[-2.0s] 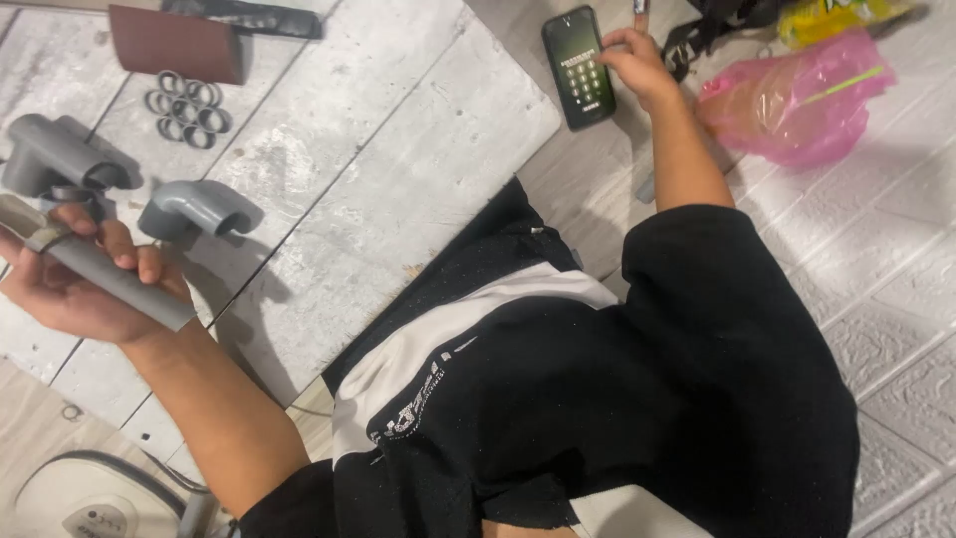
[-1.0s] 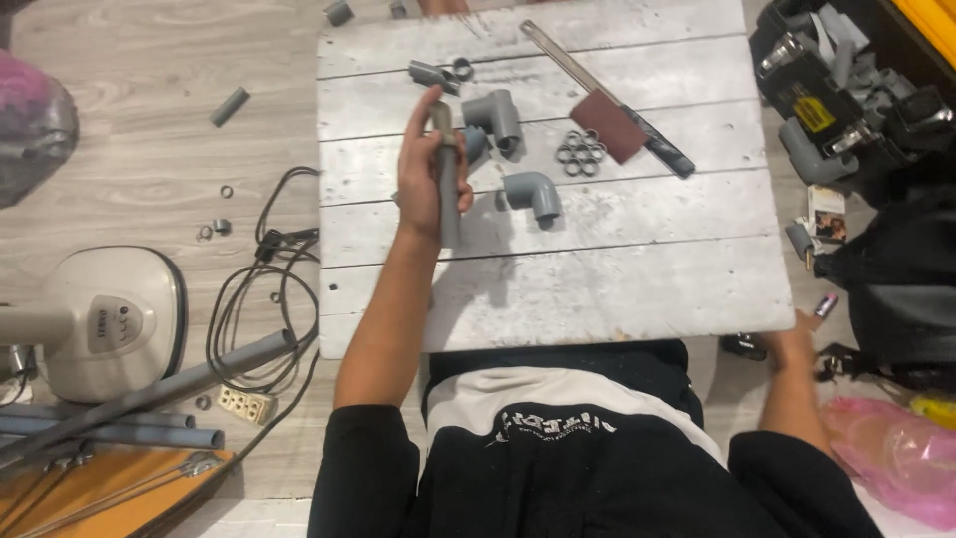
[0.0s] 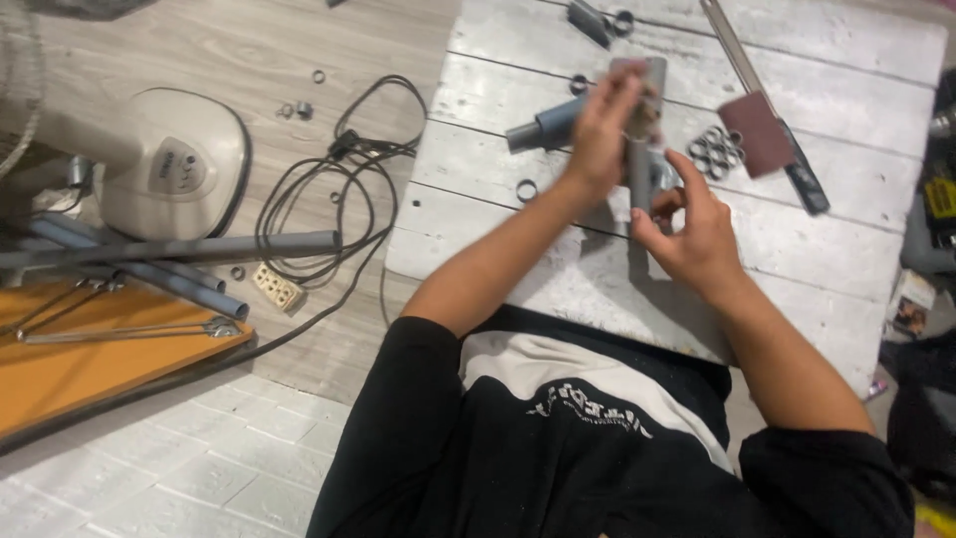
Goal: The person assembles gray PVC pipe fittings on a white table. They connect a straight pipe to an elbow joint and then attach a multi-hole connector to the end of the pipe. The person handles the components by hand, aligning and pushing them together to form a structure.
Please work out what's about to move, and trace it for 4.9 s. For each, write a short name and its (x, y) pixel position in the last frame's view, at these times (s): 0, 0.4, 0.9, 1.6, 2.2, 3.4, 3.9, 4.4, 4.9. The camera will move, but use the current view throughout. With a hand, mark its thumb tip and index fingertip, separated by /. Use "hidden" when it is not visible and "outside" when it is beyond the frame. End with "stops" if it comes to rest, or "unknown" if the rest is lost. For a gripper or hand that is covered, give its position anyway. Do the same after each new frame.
gray PVC pipe with slanted tip: (641, 157) (776, 150) (776, 187) (780, 188) (694, 93) (695, 93) (724, 104) (724, 109) (716, 100)
small gray PVC ring with a nub: (642, 131) (658, 122) (697, 150) (694, 163) (646, 85) (638, 85) (653, 92) (655, 93) (648, 87)
multi-hole cluster of PVC rings: (714, 152) (714, 152) (714, 152) (714, 152) (724, 156) hidden (796, 137) (784, 140) (802, 138)
left hand: (634, 82)/(645, 69) (649, 113)/(673, 101) (691, 150)/(711, 135) (699, 178)/(703, 153) (646, 96)/(643, 72) (639, 90)/(638, 70) (649, 103)/(658, 77) (651, 105)/(660, 77) (645, 98)/(653, 72)
right hand: (637, 215)/(666, 154) (743, 185)/(754, 144) (721, 180)/(758, 158) (711, 185)/(737, 164) (713, 184)/(726, 156) (820, 136)/(837, 126) (785, 155)/(800, 119) (769, 160)/(797, 135) (782, 152)/(815, 136)

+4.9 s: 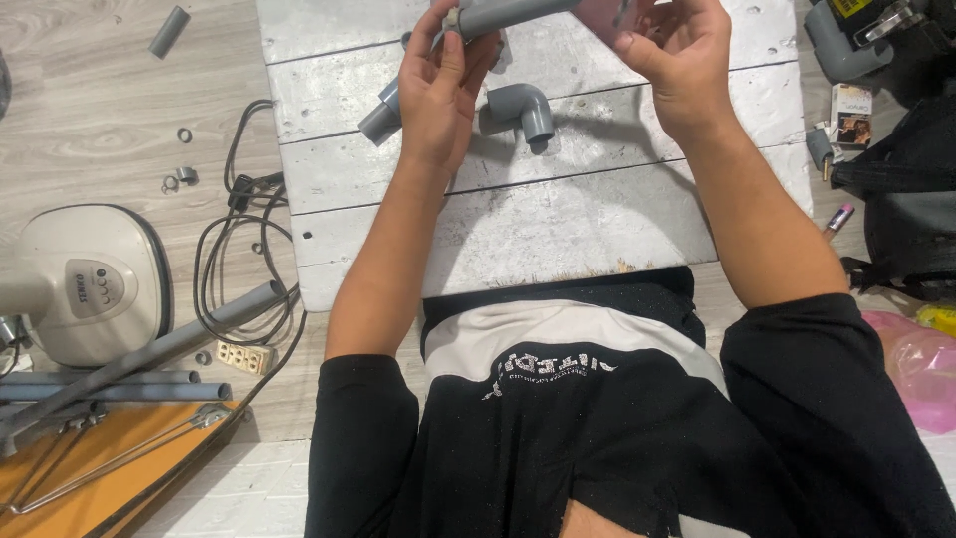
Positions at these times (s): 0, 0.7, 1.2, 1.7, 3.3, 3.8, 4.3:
gray PVC pipe with slanted tip: (527, 7) (531, 9) (483, 0) (484, 1) (472, 2) outside outside
small gray PVC ring with a nub: (454, 22) (454, 22) (422, 18) stops
multi-hole cluster of PVC rings: (624, 12) (612, 9) hidden hidden (671, 21) (723, 1) hidden
left hand: (455, 37)/(453, 4) (455, 37)/(450, 3) (422, 31)/(416, 0) stops
right hand: (612, 34)/(638, 3) (622, 43)/(644, 37) unknown

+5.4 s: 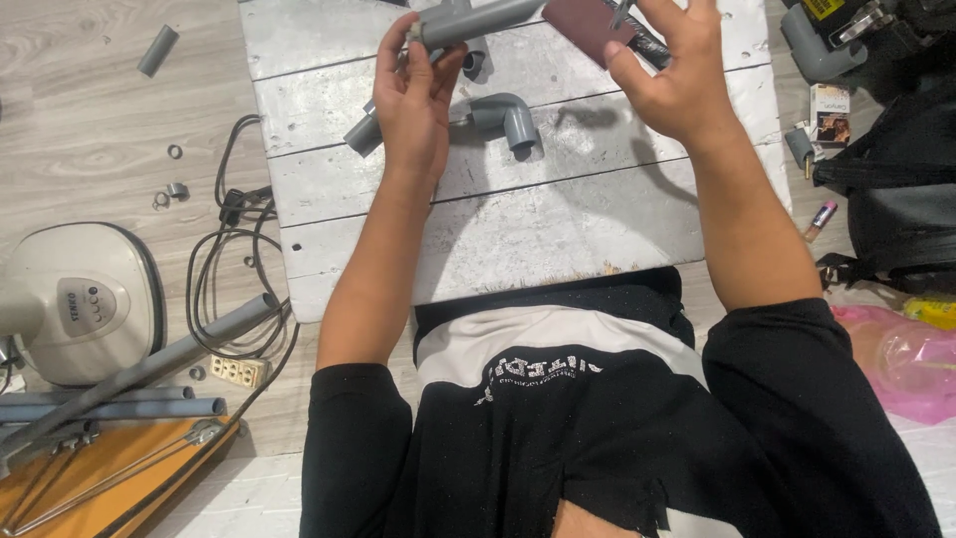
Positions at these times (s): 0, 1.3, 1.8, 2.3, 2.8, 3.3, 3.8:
gray PVC pipe with slanted tip: (497, 15) (528, 35) (539, 28) (576, 39) (554, 23) (550, 4) outside
small gray PVC ring with a nub: (418, 34) (436, 40) (450, 45) (493, 67) (480, 66) (481, 67) (457, 65)
multi-hole cluster of PVC rings: (623, 12) (595, 35) (597, 28) (564, 48) (578, 54) outside (576, 62)
left hand: (419, 47)/(415, 20) (439, 50)/(437, 21) (448, 46)/(458, 32) (501, 73)/(508, 46) (485, 66)/(492, 51) (484, 65)/(491, 50) (455, 55)/(454, 45)
right hand: (614, 46)/outside (573, 71)/(591, 6) (594, 53)/outside (571, 75)/(586, 14) (594, 36)/(610, 38) outside/(648, 12) (591, 48)/(596, 53)

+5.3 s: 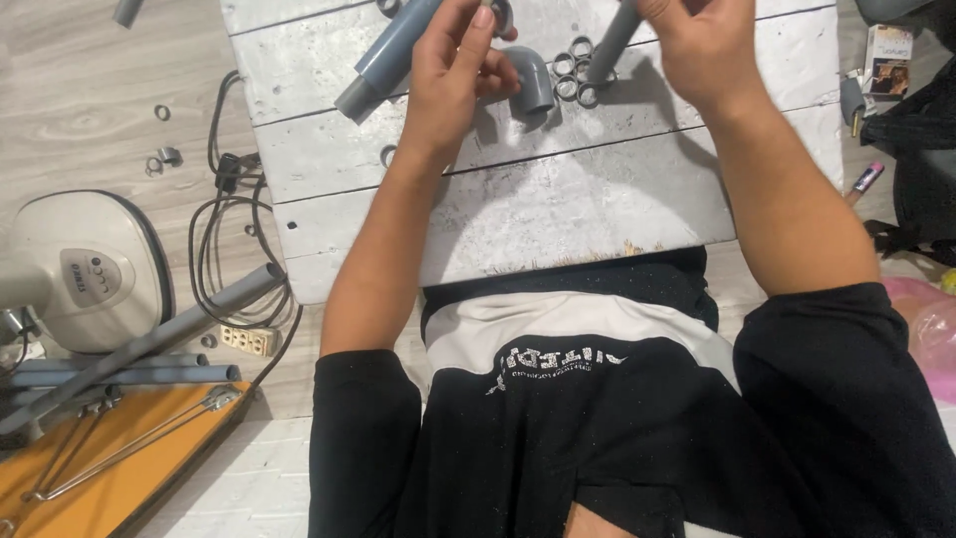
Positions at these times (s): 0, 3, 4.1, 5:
gray PVC pipe with slanted tip: (621, 27) (596, 3) outside outside
small gray PVC ring with a nub: (496, 16) (497, 11) (491, 18) outside
left hand: (487, 12)/(507, 2) (483, 15)/outside (502, 36)/(492, 10) (517, 89)/(549, 28)
right hand: outside outside/(610, 5) outside outside

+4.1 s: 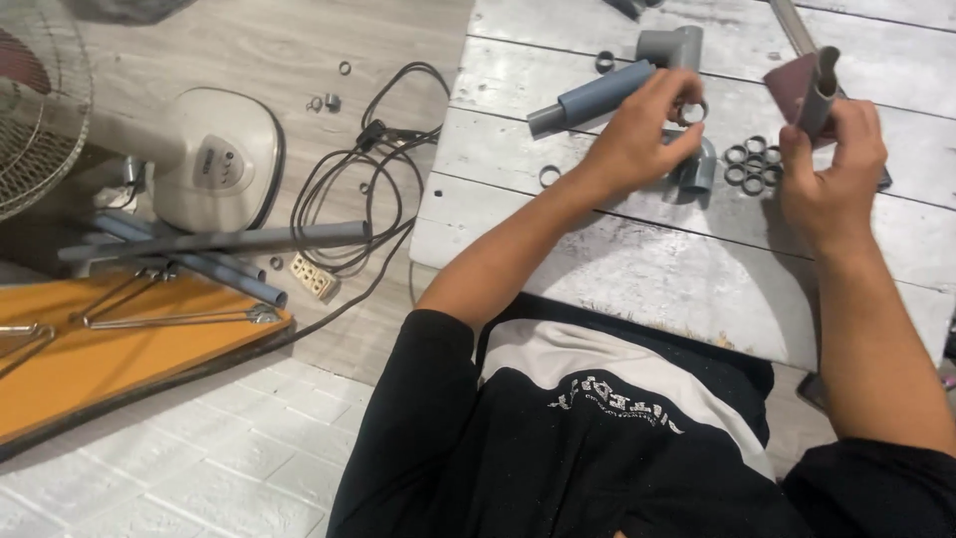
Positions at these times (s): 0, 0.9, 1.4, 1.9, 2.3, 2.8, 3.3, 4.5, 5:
gray PVC pipe with slanted tip: (817, 102) (811, 103) (793, 119) (755, 141) (764, 154) (762, 161) (774, 130) (762, 101) (739, 68)
small gray PVC ring with a nub: (692, 111) (716, 78) stops
gray PVC elbow joint: (698, 164) (701, 162) (681, 73) (690, 80) (718, 113) (720, 118) (666, 67) (713, 157) (706, 138)
left hand: (699, 127)/(702, 105) (677, 173)/(730, 138) (700, 91)/(690, 41) (701, 98)/(691, 53) (729, 135)/(731, 87) (728, 139)/(736, 89) (689, 90)/(673, 50) (725, 170)/(743, 107) (721, 138)/(727, 82)
right hand: (792, 126)/(803, 119) (783, 125)/(792, 116) (777, 138)/(791, 116) (741, 154)/(764, 121) (743, 159)/(765, 140) (742, 161)/(743, 160) (768, 149)/(775, 132) (795, 150)/(801, 93) (738, 206)/(739, 153)

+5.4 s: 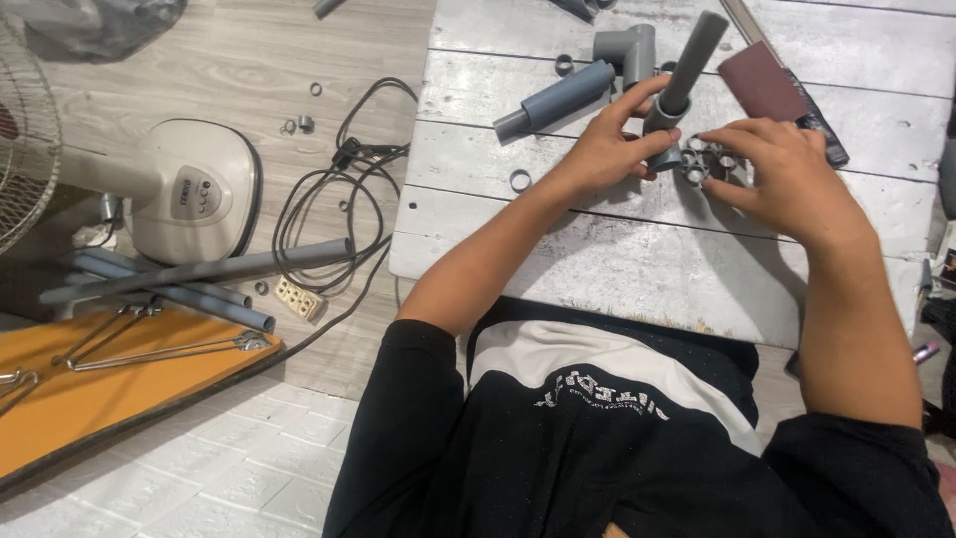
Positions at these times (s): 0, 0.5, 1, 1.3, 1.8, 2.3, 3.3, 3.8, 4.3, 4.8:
gray PVC pipe with slanted tip: (689, 67) (685, 79) (711, 104) (714, 109) (708, 94) (675, 53) (666, 35) stops
multi-hole cluster of PVC rings: (708, 161) (720, 165) (836, 89) (824, 91) (820, 105) (721, 134) (710, 140) (709, 166) (736, 166) (717, 177)
gray PVC elbow joint: (662, 134) (660, 138) (662, 146) (663, 146) (671, 152) (655, 121) (652, 106) stops
left hand: (676, 134)/(680, 79) (675, 139)/(680, 89) (674, 153)/(694, 107) (671, 156)/(697, 111) (685, 150)/(695, 102) (670, 117)/(668, 66) (665, 105)/(656, 53) stops
right hand: (707, 186)/(703, 139) (708, 186)/(709, 134) (804, 131)/(842, 106) (792, 140)/(835, 110) (767, 141)/(809, 107) (710, 174)/(710, 139) (718, 167)/(710, 133) (687, 193)/(701, 184) (699, 175)/(718, 168) (690, 176)/(703, 161)

